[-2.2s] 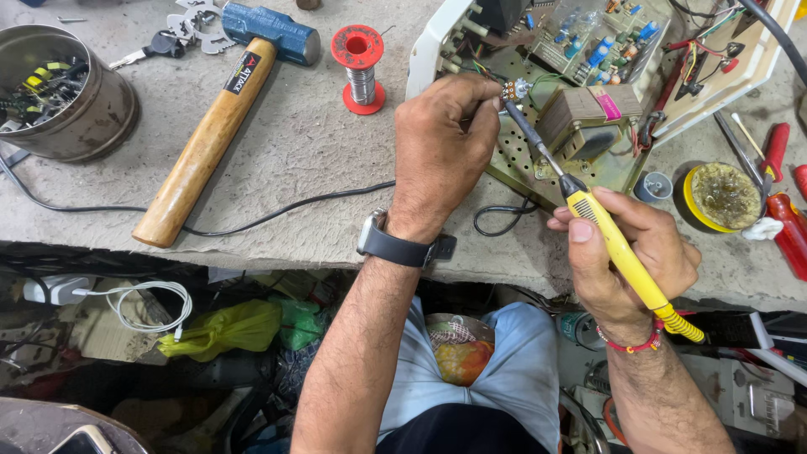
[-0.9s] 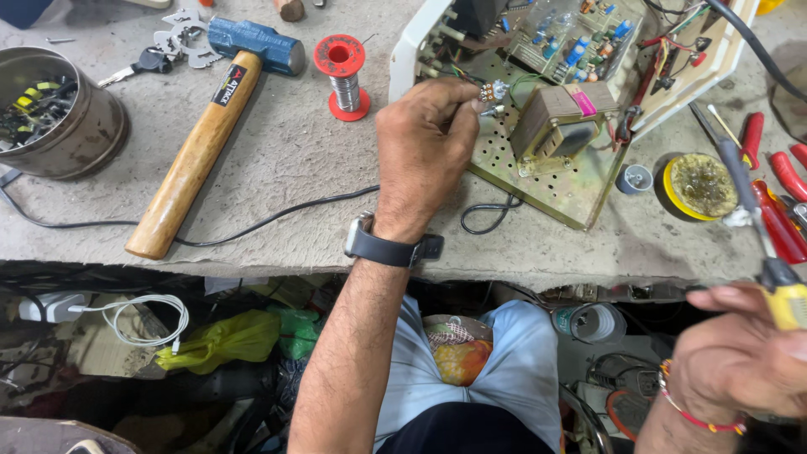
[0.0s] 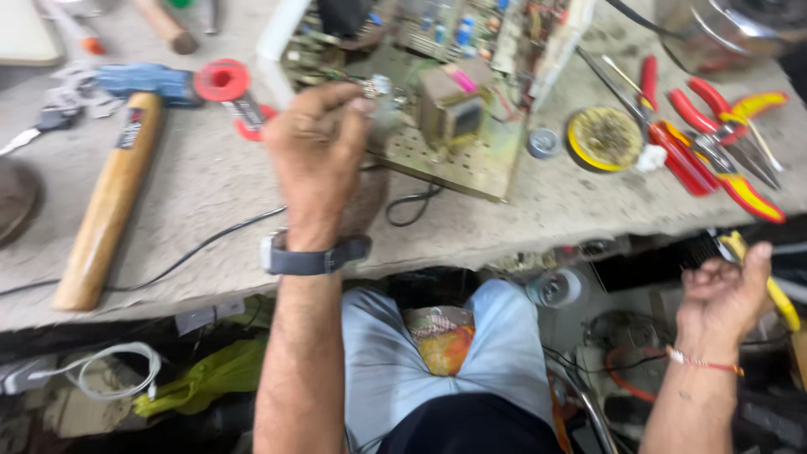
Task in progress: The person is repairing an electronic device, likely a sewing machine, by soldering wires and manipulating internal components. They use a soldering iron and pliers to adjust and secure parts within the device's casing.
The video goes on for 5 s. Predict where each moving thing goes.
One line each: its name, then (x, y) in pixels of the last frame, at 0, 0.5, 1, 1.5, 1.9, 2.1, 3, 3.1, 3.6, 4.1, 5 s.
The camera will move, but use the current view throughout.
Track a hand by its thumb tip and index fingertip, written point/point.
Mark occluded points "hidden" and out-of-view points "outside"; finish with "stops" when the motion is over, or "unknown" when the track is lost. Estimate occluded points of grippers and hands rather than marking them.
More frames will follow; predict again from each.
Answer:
yellow soldering iron: (760, 277) (673, 247) (673, 247) (673, 247) (673, 247) (673, 247) hidden hidden hidden hidden hidden
wired potentiometer: (376, 87) (353, 89) (338, 83) (342, 71) (337, 55) (332, 54) (314, 49) (308, 46) (311, 53) (295, 70) (284, 71)
left hand: (359, 102)/(356, 90) (340, 102)/(337, 86) (318, 103)/(319, 85) (304, 102)/(302, 83) (310, 103)/(281, 68) (322, 102)/(280, 45) (309, 89)/(300, 71) (311, 87)/(299, 69) (341, 128)/(324, 102) (287, 113)/(282, 108) outside
right hand: (775, 256)/(742, 251) (519, 170)/(545, 157) (348, 97)/(344, 61) (350, 82)/(351, 59) (348, 60)/(335, 43) (344, 59)/(334, 41) (324, 55)/(320, 34) (319, 58)/(314, 32) (318, 64)/(319, 38) (305, 81)/(304, 56) (303, 74)/(294, 55)

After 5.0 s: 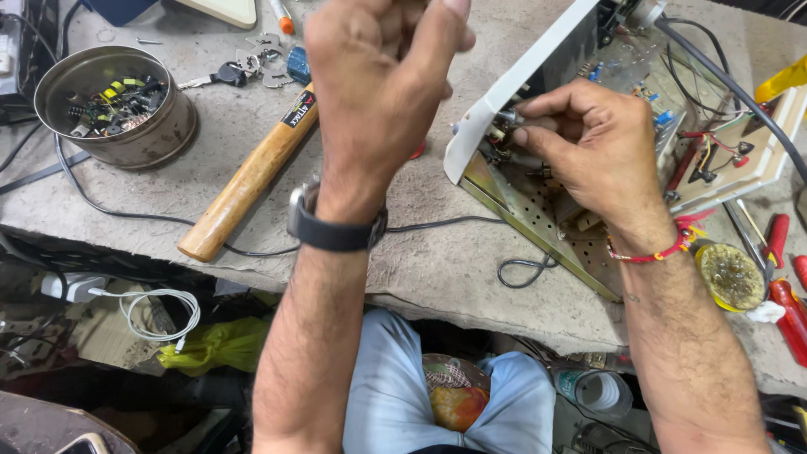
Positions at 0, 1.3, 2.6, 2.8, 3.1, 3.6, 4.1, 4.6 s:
left hand: (441, 5)/(446, 22) (488, 105)/(497, 93) (503, 107)/(521, 102) (507, 106)/(529, 106) (513, 110)/(525, 105) (490, 104)/(502, 98) (467, 92)/(482, 86) (478, 105)/(488, 102)
right hand: (524, 129)/(525, 111) (521, 121)/(522, 108) (629, 110)/(634, 102) (704, 131)/(710, 119) (687, 153)/(684, 158) (616, 139)/(631, 135) (591, 117)/(588, 99) (525, 119)/(528, 103)

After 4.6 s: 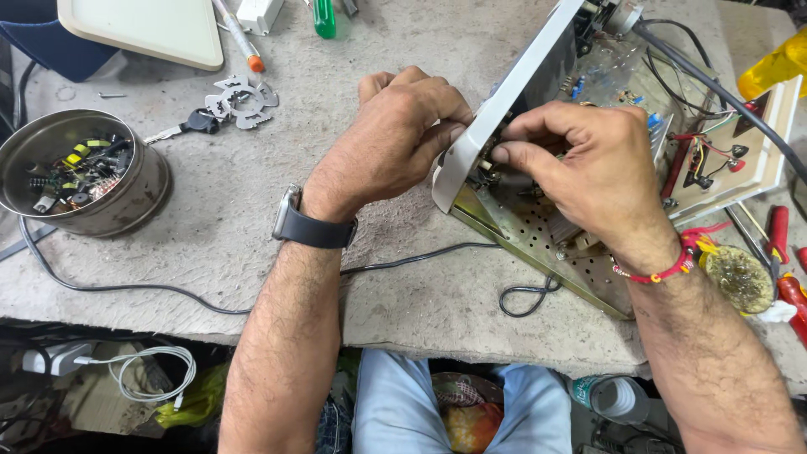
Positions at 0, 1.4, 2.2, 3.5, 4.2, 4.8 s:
loose metal potentiometer: (498, 185) (498, 185) (578, 191) (577, 178) (579, 168) (578, 170)
left hand: (457, 137)/(467, 133) (454, 141)/(455, 140) (467, 140)/(476, 141) (582, 212)/(573, 195) (593, 208)/(575, 191) (587, 205)/(579, 180)
right hand: (506, 147)/(507, 131) (533, 188)/(536, 176) (574, 223)/(587, 193) (598, 212)/(603, 169) (617, 194)/(598, 165) (612, 212)/(605, 154)

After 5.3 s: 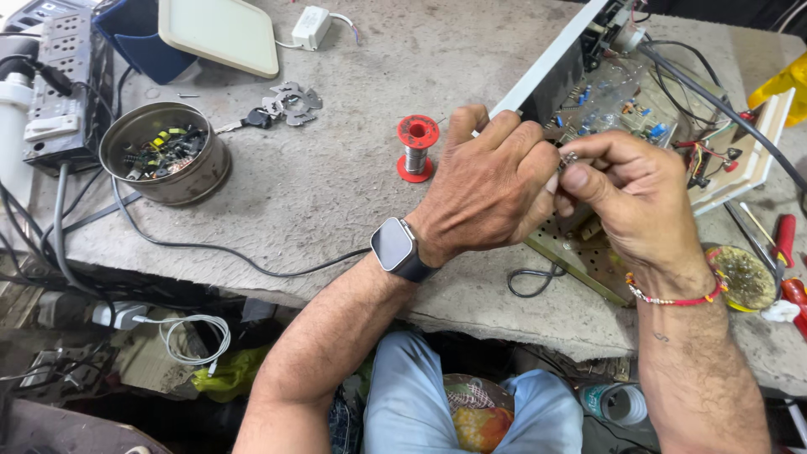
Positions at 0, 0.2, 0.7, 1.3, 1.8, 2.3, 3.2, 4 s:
loose metal potentiometer: (567, 161) (568, 170) (567, 163) (577, 172) (580, 169) (569, 162) (567, 163) (451, 202)
left hand: (551, 187)/(539, 167) (549, 183)/(533, 169) (552, 186)/(539, 167) (570, 166)/(537, 176) (565, 183)/(546, 175) (557, 184)/(541, 166) (560, 178)/(519, 172) (257, 80)/(285, 82)
right hand: (565, 167)/(557, 152) (596, 178)/(564, 148) (571, 170)/(566, 148) (573, 193)/(587, 168) (584, 180)/(583, 162) (576, 177)/(573, 155) (566, 181)/(578, 159) (439, 216)/(444, 194)

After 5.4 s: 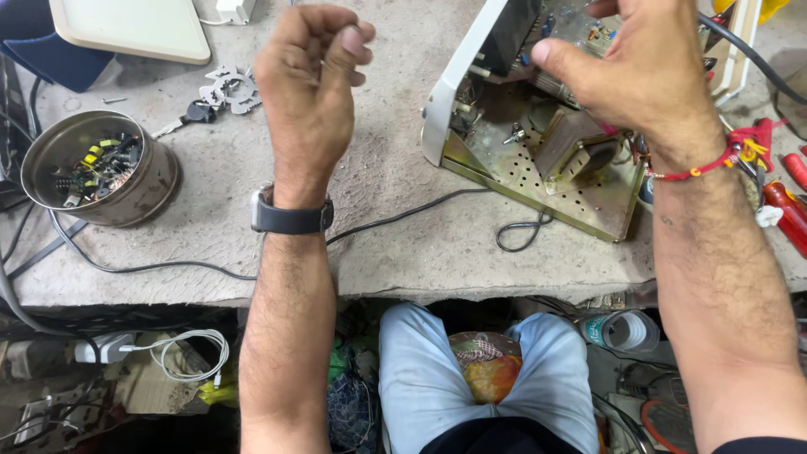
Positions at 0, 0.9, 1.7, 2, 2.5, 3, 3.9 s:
open electronic device with white front panel: (574, 95) (607, 96) (627, 97) (637, 99) (628, 90) (607, 89) (652, 132)
left hand: (354, 25)/(350, 23) (459, 150)/(463, 139) (543, 164)/(543, 145) (533, 191)/(540, 172) (523, 181)/(529, 155) (499, 168)/(492, 164) (546, 165)/(549, 155)
right hand: (536, 52)/outside (517, 134)/(499, 85) (560, 162)/(587, 119) (562, 163)/(579, 117) (541, 162)/(548, 110) (518, 151)/(522, 106) (588, 171)/(567, 123)

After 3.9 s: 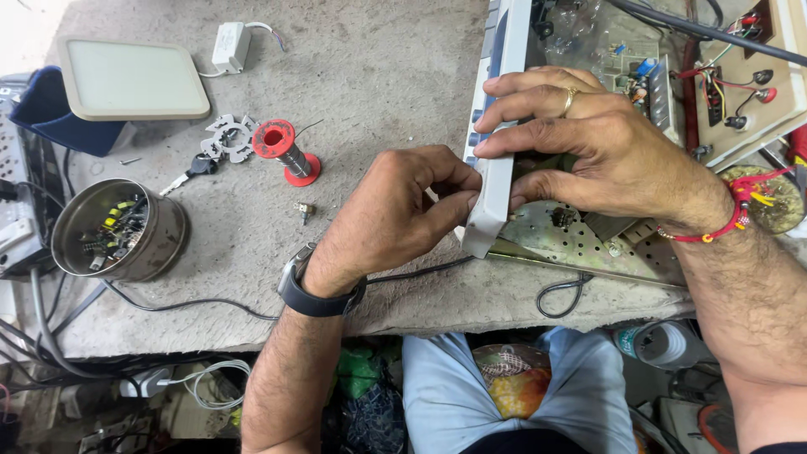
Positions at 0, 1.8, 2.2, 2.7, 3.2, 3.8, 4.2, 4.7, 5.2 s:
open electronic device with white front panel: (618, 126) (603, 113) (603, 113) (603, 113) (603, 113) (603, 113) (590, 77) (556, 120) (470, 86)
red solder wire spool: (288, 154) (288, 154) (276, 158) (158, 167) (167, 172) (204, 337) stops
left hand: (467, 201)/(473, 188) (274, 131)/(231, 95) (299, 151)/(263, 114) (183, 159)/(128, 140) (181, 162)/(94, 140) (552, 101)/(644, 90) (521, 78)/(529, 59) (488, 171)/(511, 151) (558, 200)/(587, 180)
right hand: (515, 205)/(481, 158) (489, 322)/(627, 285) (630, 261)/(629, 250) (491, 342)/(494, 329) (484, 366)/(509, 361) (606, 308)/(778, 285) (637, 285)/(664, 285) (670, 308)/(688, 303) (694, 145)/(685, 135)

